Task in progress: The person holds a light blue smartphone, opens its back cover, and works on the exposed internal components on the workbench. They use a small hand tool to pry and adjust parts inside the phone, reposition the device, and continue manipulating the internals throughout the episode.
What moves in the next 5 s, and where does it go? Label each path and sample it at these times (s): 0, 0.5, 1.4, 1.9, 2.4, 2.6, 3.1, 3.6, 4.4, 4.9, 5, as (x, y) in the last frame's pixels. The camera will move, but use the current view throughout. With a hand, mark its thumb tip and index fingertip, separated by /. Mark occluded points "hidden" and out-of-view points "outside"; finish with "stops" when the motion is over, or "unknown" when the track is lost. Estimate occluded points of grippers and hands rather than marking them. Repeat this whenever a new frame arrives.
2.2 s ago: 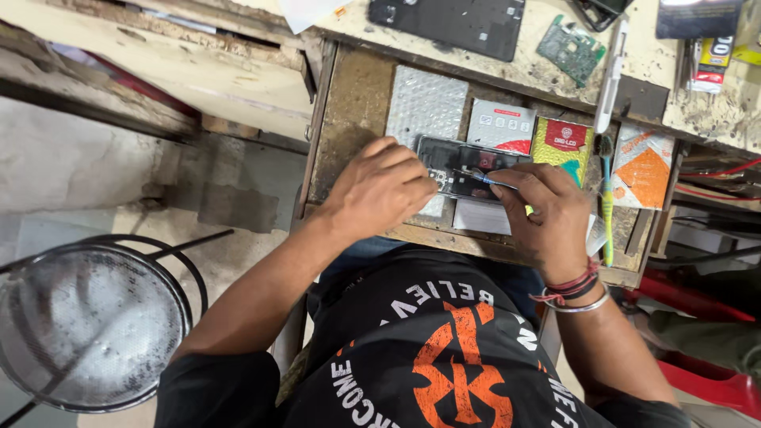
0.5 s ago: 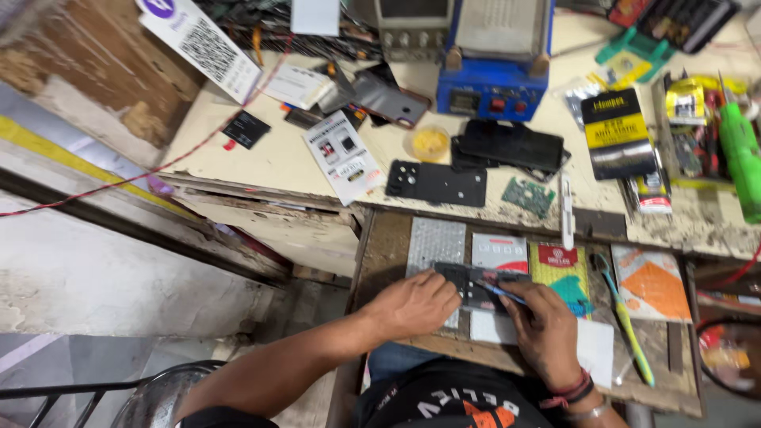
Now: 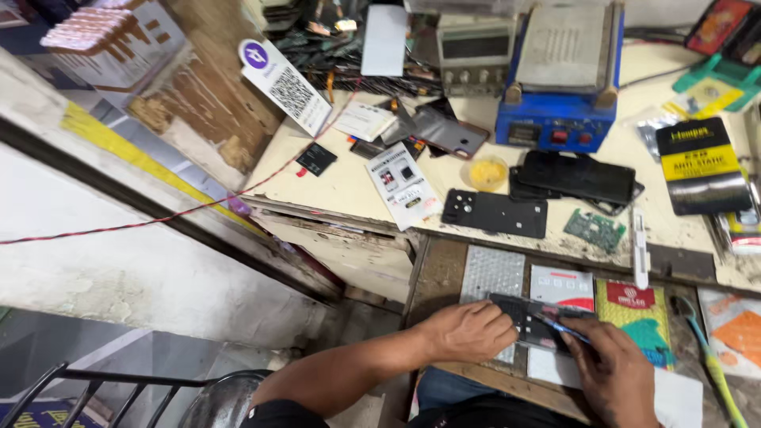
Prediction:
small blue screwdriver: (561, 328) (568, 327) (564, 324) (566, 327) (569, 332) (568, 332) (569, 336) (560, 341) (519, 333) hidden hidden
left hand: (499, 339)/(496, 333) (504, 339)/(500, 333) (509, 339)/(508, 334) (506, 343)/(508, 335) (505, 267)/(513, 263) (502, 217)/(504, 215) (498, 215)/(509, 204) (501, 366)/(497, 292) (509, 365)/(502, 296) (497, 348)/(498, 293) (494, 341)/(495, 289)
right hand: (565, 337)/(568, 322) (569, 335)/(571, 319) (572, 334)/(574, 319) (572, 337)/(573, 322) (575, 343)/(577, 328) (575, 345)/(577, 330) (576, 346)/(578, 331) (575, 352)/(569, 338) (545, 351)/(524, 330) (518, 350)/(509, 339) (511, 344)/(505, 331)

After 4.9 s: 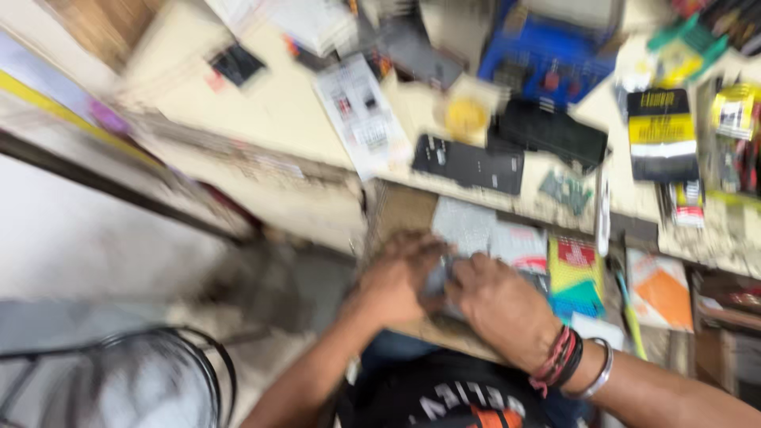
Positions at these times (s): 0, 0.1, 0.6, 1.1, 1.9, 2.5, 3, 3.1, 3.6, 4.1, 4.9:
left hand: (445, 301)/(452, 246) (443, 295)/(449, 242) (437, 295)/(448, 243) (440, 292)/(446, 245) (441, 309)/(451, 254) (451, 314)/(457, 253) (454, 320)/(459, 255) (455, 320)/(459, 257) (445, 288)/(449, 283) stops
right hand: (471, 306)/(462, 294) (462, 299)/(457, 286) (451, 288)/(455, 277) (461, 290)/(461, 277) (472, 304)/(473, 293) (488, 299)/(470, 280) (491, 306)/(473, 293) (500, 303)/(474, 288) (497, 296)/(493, 286) (505, 310)/(489, 294) (483, 312)/(488, 300)

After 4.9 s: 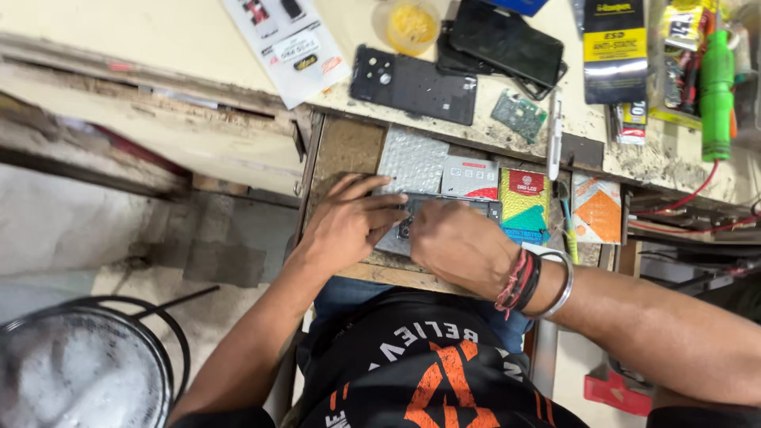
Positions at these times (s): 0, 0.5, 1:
right hand: (435, 243)/(439, 231) (419, 237)/(425, 225) (423, 237)/(425, 225)

